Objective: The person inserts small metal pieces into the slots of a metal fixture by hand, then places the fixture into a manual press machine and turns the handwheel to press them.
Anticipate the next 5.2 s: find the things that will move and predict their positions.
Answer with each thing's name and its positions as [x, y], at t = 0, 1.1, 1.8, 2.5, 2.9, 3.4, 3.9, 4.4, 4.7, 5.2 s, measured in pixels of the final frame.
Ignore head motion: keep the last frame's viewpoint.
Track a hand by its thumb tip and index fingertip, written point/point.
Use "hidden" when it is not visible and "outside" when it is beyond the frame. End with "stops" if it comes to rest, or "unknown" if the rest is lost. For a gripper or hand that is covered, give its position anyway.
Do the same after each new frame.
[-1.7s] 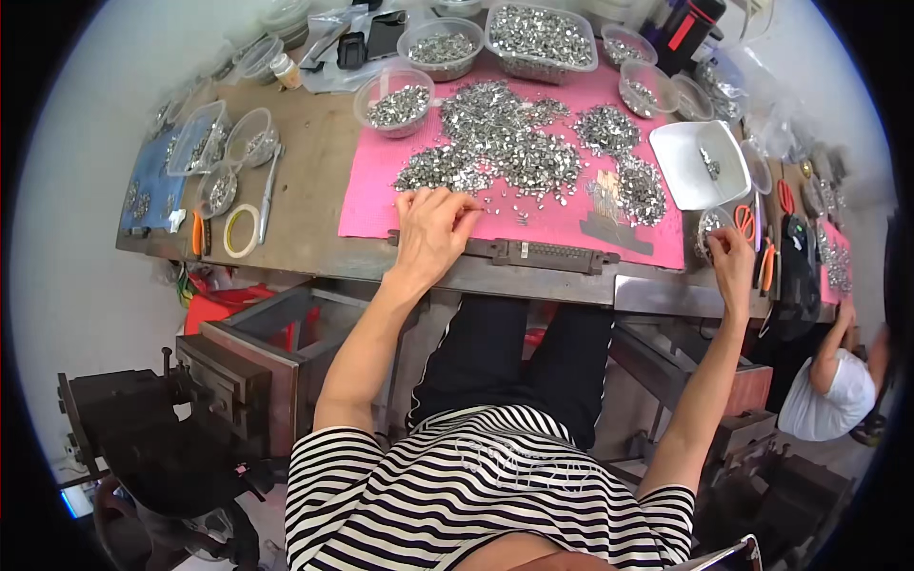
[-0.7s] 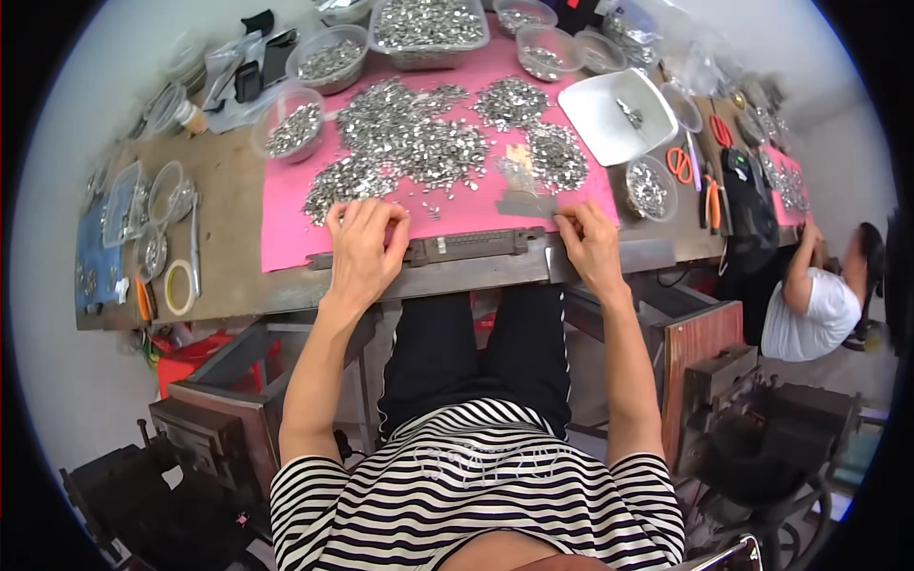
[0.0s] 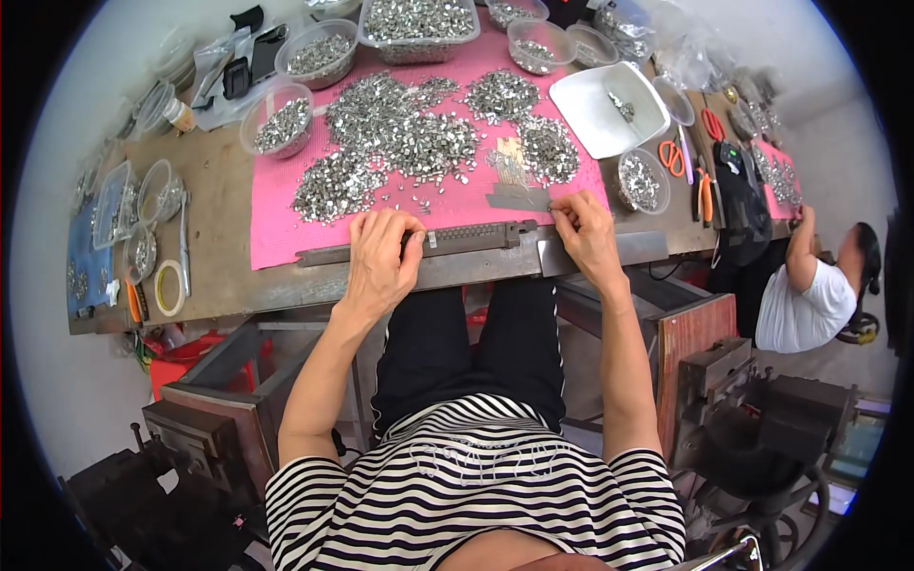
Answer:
left hand: [417, 235]/[416, 230] [437, 241]/[436, 234] [365, 214]/[364, 206] [391, 209]/[389, 203] [389, 207]/[386, 203] [397, 212]/[396, 208] [443, 244]/[442, 234] [409, 218]/[412, 197] [387, 234]/[384, 208] [380, 217]/[371, 212]
right hand: [556, 211]/[558, 206] [507, 235]/[508, 228] [517, 250]/[509, 231] [477, 221]/[467, 207] [404, 207]/[412, 201] [417, 199]/[420, 196] [466, 240]/[466, 232] [469, 227]/[464, 218] [419, 201]/[406, 191] [411, 196]/[407, 188]

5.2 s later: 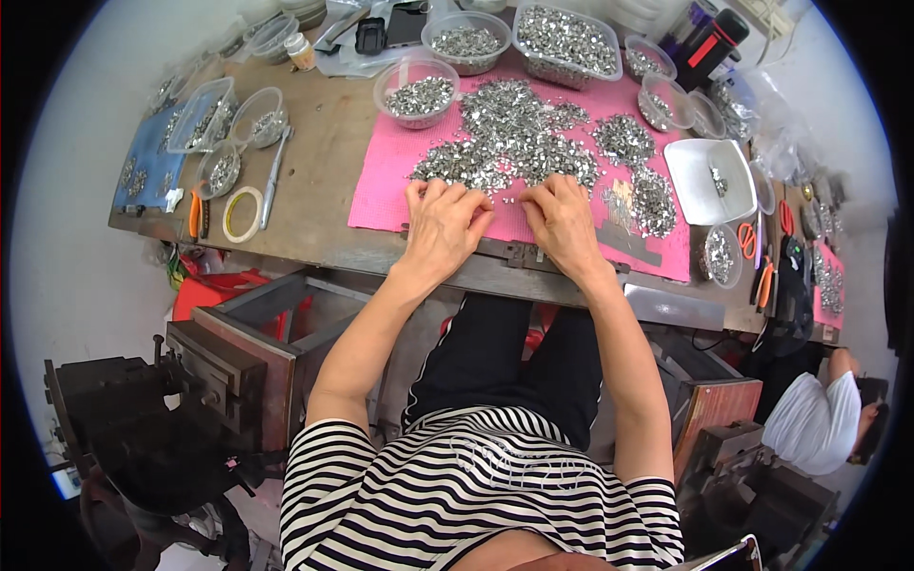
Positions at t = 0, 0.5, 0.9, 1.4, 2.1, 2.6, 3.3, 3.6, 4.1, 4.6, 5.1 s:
left hand: [490, 216]/[484, 208] [488, 214]/[485, 208] [549, 255]/[550, 249] [554, 260]/[557, 253] [480, 222]/[482, 209] [482, 217]/[482, 213] [484, 219]/[483, 216] [483, 220]/[483, 218] [484, 223]/[482, 220] [526, 234]/[526, 231] [567, 261]/[560, 243]
right hand: [524, 206]/[523, 197] [518, 201]/[522, 199] [576, 258]/[580, 252] [577, 265]/[579, 257] [510, 201]/[513, 194] [531, 211]/[536, 208] [580, 264]/[582, 258] [572, 245]/[573, 238] [504, 193]/[505, 187] [582, 262]/[589, 258] [594, 260]/[598, 254]

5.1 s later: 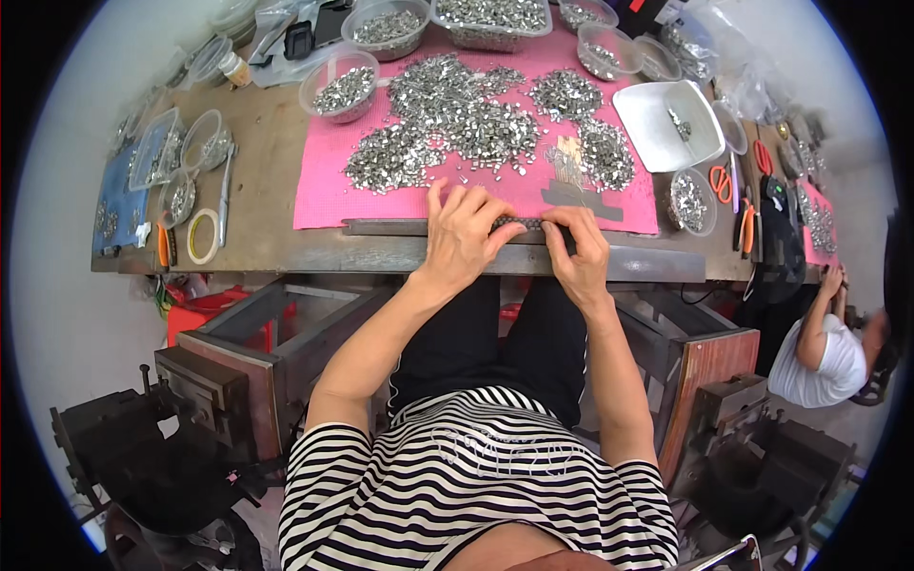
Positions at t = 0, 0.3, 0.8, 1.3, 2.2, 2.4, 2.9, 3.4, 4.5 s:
left hand: [519, 229]/[509, 211] [491, 235]/[473, 203] [472, 254]/[450, 237] [502, 241]/[497, 193] [422, 203]/[441, 195] [416, 199]/[434, 189] stops
right hand: [549, 224]/[551, 217] [563, 232]/[570, 215] [554, 250]/[568, 233] [532, 190]/[536, 167] [715, 272]/[724, 261] [742, 280]/[755, 282] [702, 279]/[713, 275] [703, 283]/[713, 280] [719, 271]/[731, 268]

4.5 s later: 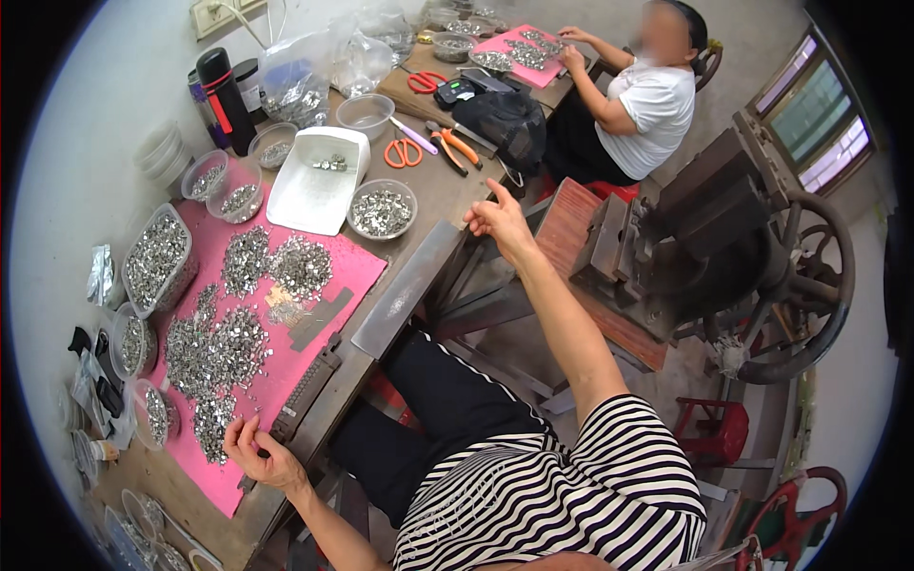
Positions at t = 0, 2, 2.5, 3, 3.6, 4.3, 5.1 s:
right hand: [474, 203]/[487, 182] [636, 254]/[508, 76] [533, 437]/[248, 3] [298, 356]/[248, 22] [280, 359]/[263, 355] [290, 346]/[279, 346] [289, 374]/[281, 369]

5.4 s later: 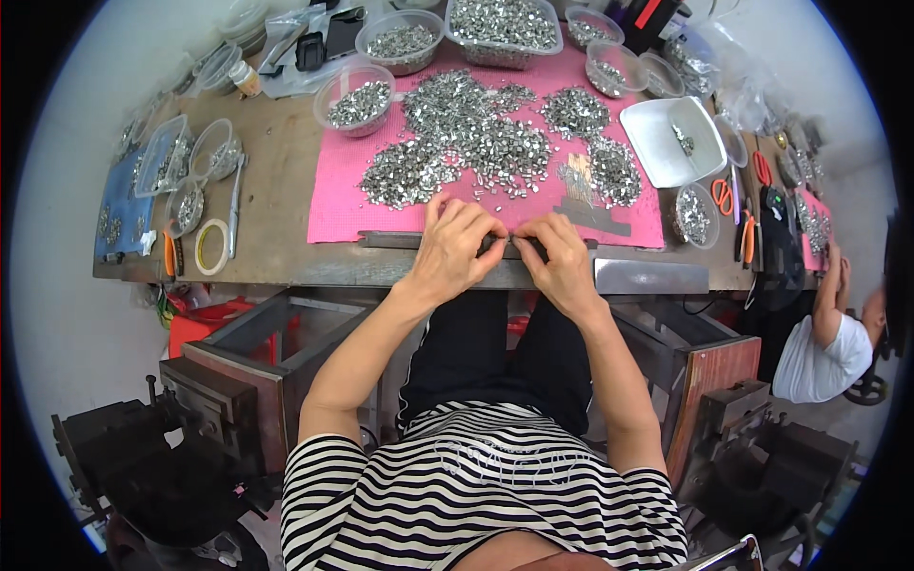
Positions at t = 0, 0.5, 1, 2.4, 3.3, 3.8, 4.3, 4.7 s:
left hand: [498, 243]/[496, 234] [507, 241]/[504, 227] [490, 190]/[490, 182] [512, 239]/[510, 229] [483, 218]/[488, 206] [490, 215]/[481, 210] [517, 236]/[517, 228] [529, 245]/[528, 232]
right hand: [521, 241]/[523, 231] [536, 219]/[533, 210] [526, 191]/[532, 189] [535, 242]/[539, 235] [535, 242]/[542, 235] [533, 207]/[529, 198] [546, 227]/[549, 220] [550, 241]/[552, 237]

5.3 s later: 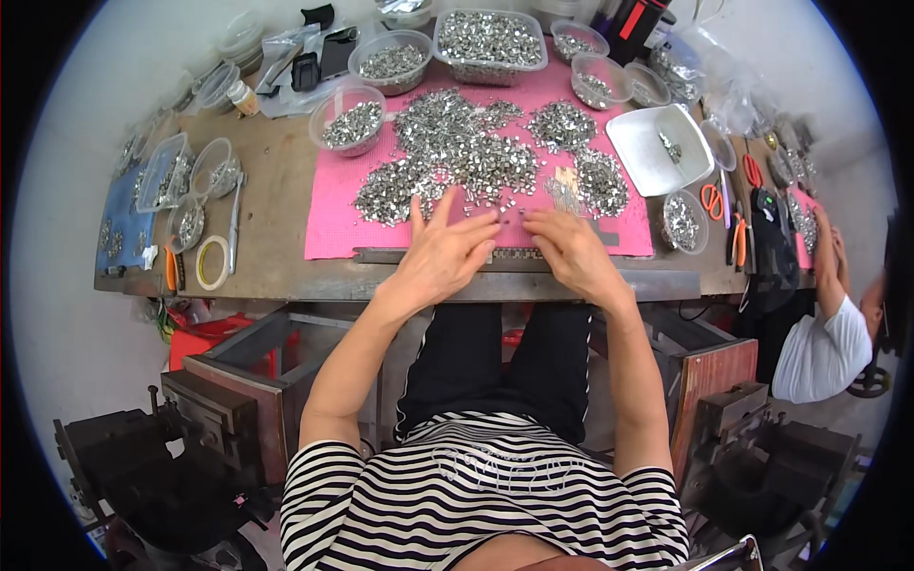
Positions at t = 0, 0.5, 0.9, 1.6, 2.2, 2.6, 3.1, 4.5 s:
long slotted metal fixture: [477, 258] [477, 258] [477, 258] [477, 258] [477, 258] [477, 258] [477, 258] [534, 261]
left hand: [486, 248]/[495, 226] [492, 222]/[483, 216] [490, 222]/[481, 215] [491, 213]/[488, 209] [533, 257]/[533, 245] [535, 254]/[533, 246] [533, 252]/[533, 244] [530, 269]/[537, 242]
right hand: [538, 236]/[529, 218] [519, 221]/[515, 214] [514, 225]/[515, 217] [525, 221]/[529, 214] [550, 256]/[555, 248] [556, 250]/[557, 245] [550, 250]/[554, 244] [570, 265]/[572, 254]

